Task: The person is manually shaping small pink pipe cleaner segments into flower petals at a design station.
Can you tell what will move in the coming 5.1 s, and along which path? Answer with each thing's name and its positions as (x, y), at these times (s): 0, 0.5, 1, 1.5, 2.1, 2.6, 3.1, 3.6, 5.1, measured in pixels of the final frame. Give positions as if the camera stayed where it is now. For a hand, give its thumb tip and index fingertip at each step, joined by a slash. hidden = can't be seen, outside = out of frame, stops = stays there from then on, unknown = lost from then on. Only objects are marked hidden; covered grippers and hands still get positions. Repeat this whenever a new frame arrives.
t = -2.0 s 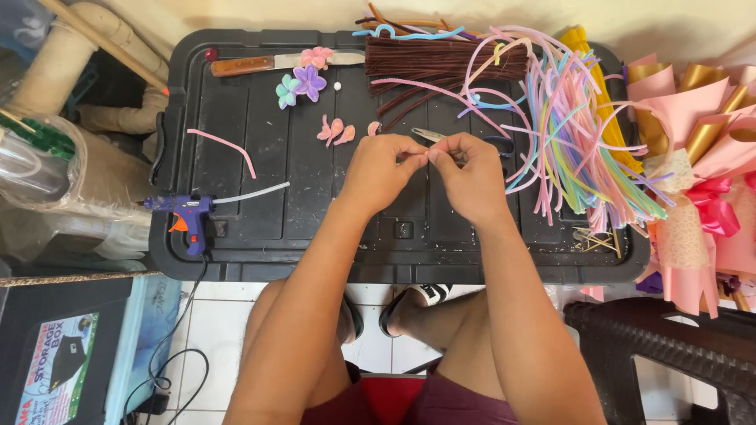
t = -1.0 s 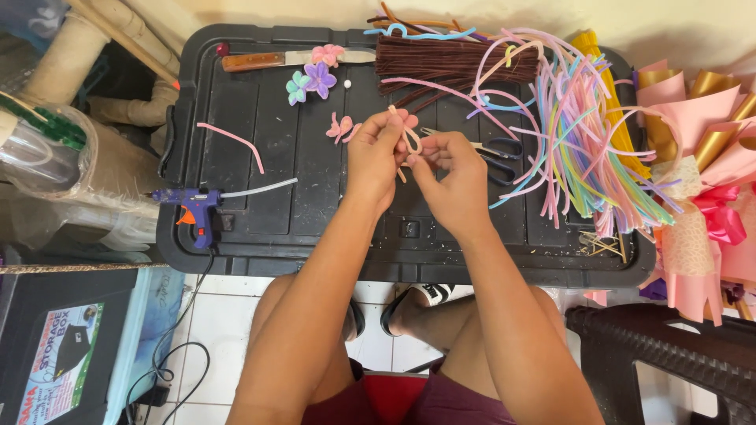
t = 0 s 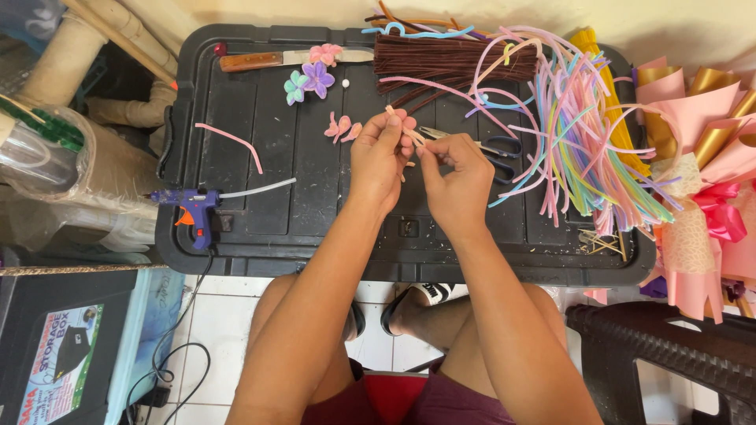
peach pipe cleaner segment: (411, 133) (408, 141) (428, 143) (427, 144) (424, 153) (422, 169) (434, 159) (416, 142) (423, 141)
left hand: (395, 116)/(403, 113) (400, 118)/(409, 117) (423, 145)/(429, 141) (420, 151)/(433, 148) (417, 156)/(424, 160) (412, 170)/(422, 172) (431, 163)/(436, 160) (420, 147)/(425, 145) (426, 139)/(427, 145)
right hand: (421, 149)/(425, 150) (418, 155)/(418, 161) (438, 139)/(436, 140) (432, 142)/(435, 136) (427, 153)/(424, 145) (430, 172)/(428, 166) (443, 156)/(440, 157) (436, 156)/(430, 160) (427, 154)/(423, 179)

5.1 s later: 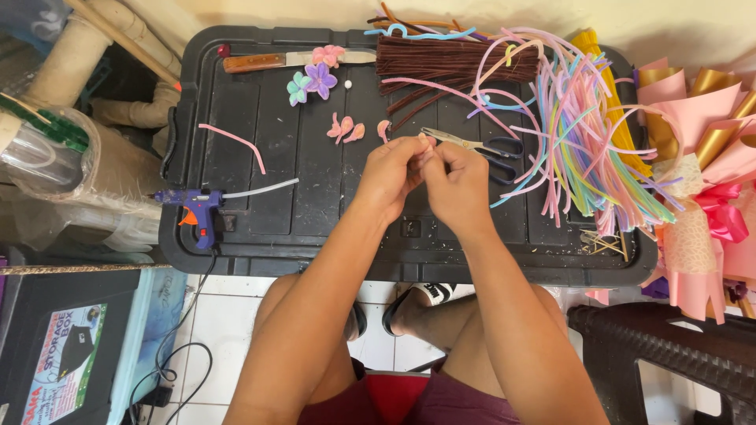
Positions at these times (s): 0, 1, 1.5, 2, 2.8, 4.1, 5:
peach pipe cleaner segment: (425, 142) (429, 158) (414, 167) stops
pink pipe cleaner segment: (240, 139) (240, 139) (240, 139) (249, 135) (412, 128) (431, 160) (433, 146)
left hand: (429, 140)/(430, 146) (433, 158)/(438, 150) (360, 144)/(342, 130) (308, 150)/(269, 145) (414, 141)/(412, 132) (425, 136)/(438, 145) (432, 147)/(443, 158)
right hand: (430, 155)/(425, 179) (449, 145)/(442, 150) (446, 161)/(438, 163) (439, 164)/(437, 159) (420, 155)/(416, 154) (435, 142)/(431, 127) (442, 140)/(437, 128)

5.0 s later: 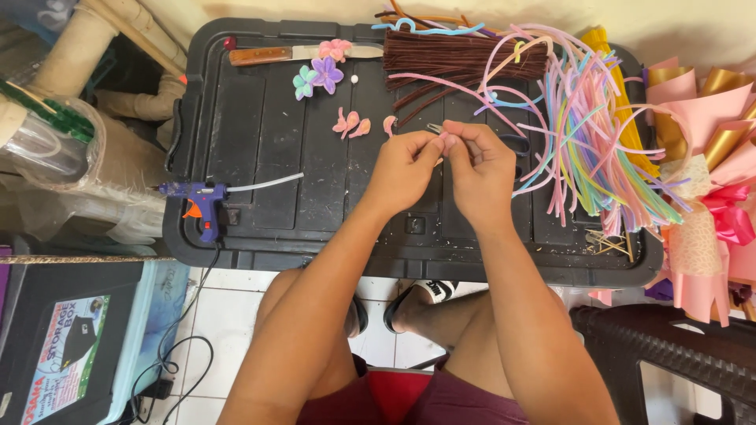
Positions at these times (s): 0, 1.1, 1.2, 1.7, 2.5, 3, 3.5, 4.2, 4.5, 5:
pink pipe cleaner segment: (444, 141) (437, 143) (437, 146) (431, 156) (417, 134) (421, 133) (417, 135) (422, 129) (430, 133) (454, 138)
left hand: (439, 143)/(450, 154) (428, 141)/(434, 153) (431, 152)/(435, 164) (426, 164)/(435, 156) (407, 116)/(417, 115) (406, 115)/(417, 117) (407, 112)/(417, 114) (422, 127)/(426, 124) (428, 137)/(431, 132) (434, 134)/(438, 130)
right hand: (450, 137)/(445, 124) (440, 147)/(434, 129) (437, 149)/(433, 133) (442, 161)/(439, 162) (426, 151)/(425, 143) (432, 150)/(427, 150) (426, 156)/(425, 160) (426, 154)/(428, 157) (425, 156)/(426, 159) (474, 136)/(467, 138)

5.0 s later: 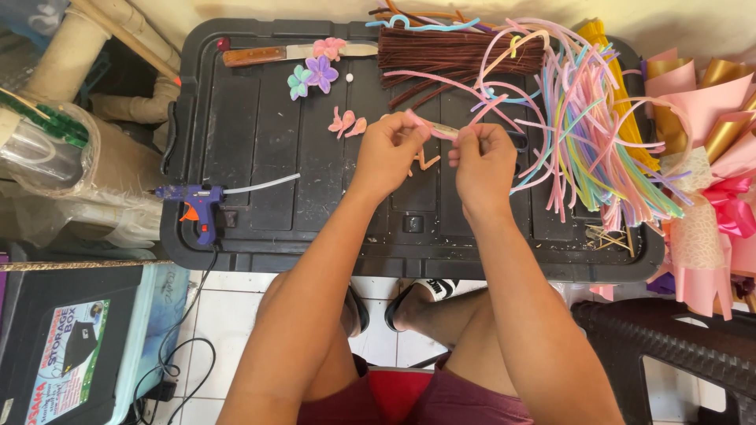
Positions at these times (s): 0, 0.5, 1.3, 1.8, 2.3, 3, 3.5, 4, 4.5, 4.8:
peach pipe cleaner segment: (422, 159) (419, 158) (433, 160) (433, 160) (433, 160) (433, 160) (433, 160) (431, 115) (442, 118) (434, 134)
pink pipe cleaner segment: (446, 136) (453, 136) (449, 141) (445, 138) (445, 137) (445, 140) (422, 131) (420, 134) (435, 140) (432, 133)
left hand: (428, 131)/(433, 128) (391, 169)/(405, 158) (432, 128)/(428, 133) (444, 137)/(428, 123) (452, 137)/(457, 126) (447, 144)/(448, 139) (421, 135)/(427, 140) (416, 138)/(421, 138) (429, 141)/(433, 145) (426, 133)/(430, 135)
right hand: (469, 132)/(462, 134) (469, 132)/(463, 135) (460, 139)/(458, 141) (457, 135)/(455, 137) (453, 134)/(453, 138) (455, 136)/(454, 137) (447, 148)/(448, 139) (438, 128)/(434, 122) (454, 126)/(448, 116) (444, 135)/(440, 132)

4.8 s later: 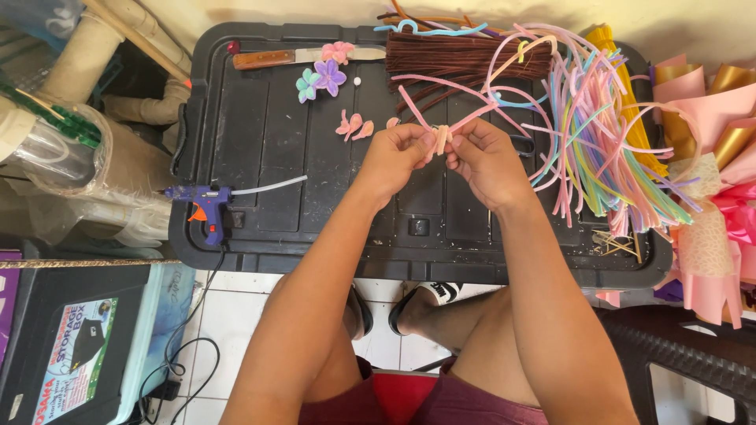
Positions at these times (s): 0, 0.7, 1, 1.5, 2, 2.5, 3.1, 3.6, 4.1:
peach pipe cleaner segment: (442, 138) (443, 137) (436, 135) (435, 134) (433, 133) (433, 132) (427, 128) (431, 124) (419, 133)
pink pipe cleaner segment: (439, 137) (438, 131) (435, 128) (434, 126) (431, 125) (431, 127) (426, 129) (431, 126) (416, 133)
left hand: (433, 136)/(438, 138) (435, 134)/(435, 132) (431, 131)/(432, 128) (432, 129)/(431, 125) (435, 132)/(433, 123) (435, 134)/(429, 123) (429, 128)/(443, 125) (433, 133)/(442, 120) (421, 127)/(441, 137)
right hand: (452, 138)/(447, 136) (455, 126)/(432, 138) (442, 131)/(436, 136) (442, 134)/(440, 131) (440, 136)/(438, 132) (432, 143)/(435, 135) (427, 142)/(425, 139) (439, 138)/(433, 130) (424, 145)/(418, 141)

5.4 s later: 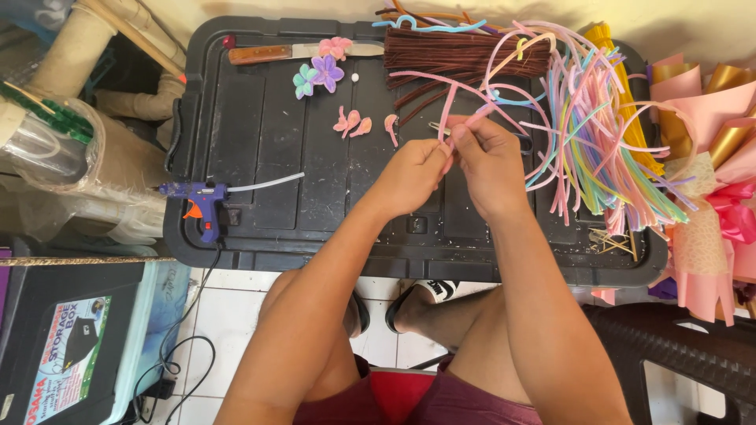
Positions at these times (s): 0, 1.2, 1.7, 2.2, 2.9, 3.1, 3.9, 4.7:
pink pipe cleaner segment: (450, 136) (465, 130) (471, 120) (466, 123) (460, 141) (462, 136) (466, 129) (462, 143)
left hand: (445, 148)/(445, 176) (448, 146)/(456, 173) (448, 142)/(461, 170) (451, 149)/(461, 167) (442, 157)/(442, 177) (446, 150)/(446, 174) (447, 146)/(453, 169) (440, 144)/(454, 158)
right hand: (454, 126)/(443, 121) (459, 132)/(448, 131) (462, 123)/(442, 136) (456, 125)/(440, 135) (439, 151)/(436, 147) (446, 142)/(438, 140) (453, 134)/(454, 130) (454, 139)/(443, 139)

